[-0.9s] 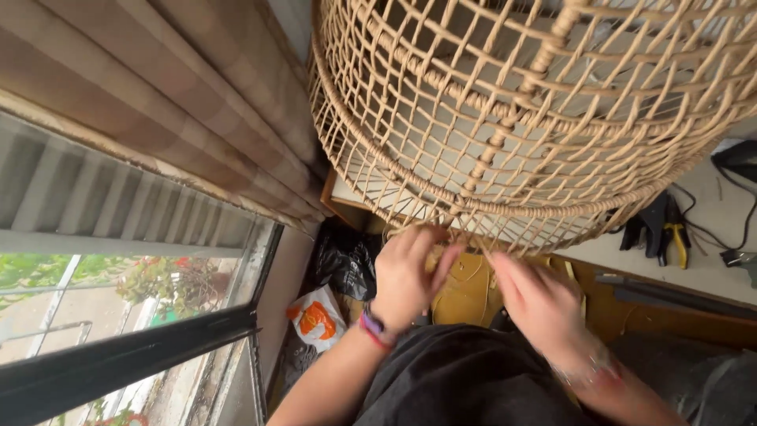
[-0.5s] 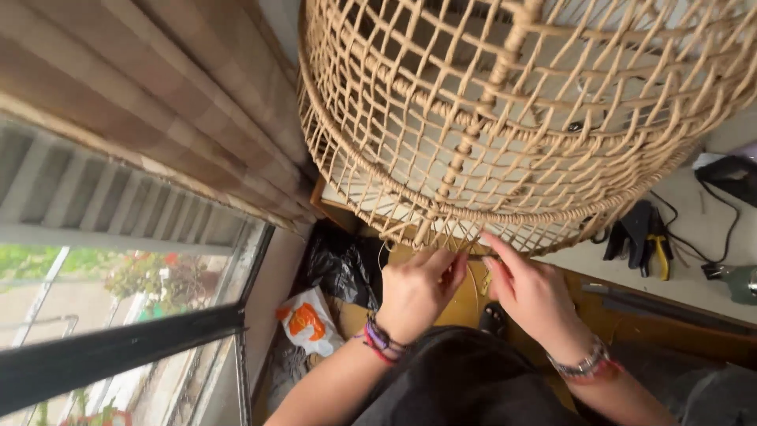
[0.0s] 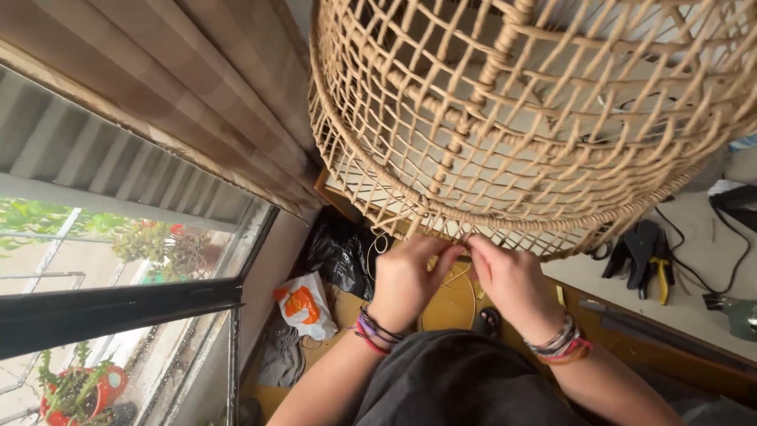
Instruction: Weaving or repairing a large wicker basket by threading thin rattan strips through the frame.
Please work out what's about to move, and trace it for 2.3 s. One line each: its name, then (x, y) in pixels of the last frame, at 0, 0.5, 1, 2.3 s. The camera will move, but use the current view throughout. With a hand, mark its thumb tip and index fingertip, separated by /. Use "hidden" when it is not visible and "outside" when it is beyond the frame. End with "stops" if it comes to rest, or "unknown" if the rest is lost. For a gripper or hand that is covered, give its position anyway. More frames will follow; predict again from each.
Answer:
thin rattan strip: (464, 246) (498, 296) (553, 278) (574, 253)
left hand: (455, 245)/(444, 256) (495, 270)/(484, 292) (519, 285)/(512, 286) (573, 257)/(568, 271)
right hand: (478, 254)/(464, 245) (515, 274)/(507, 235) (577, 300)/(569, 292) (583, 251)/(563, 233)

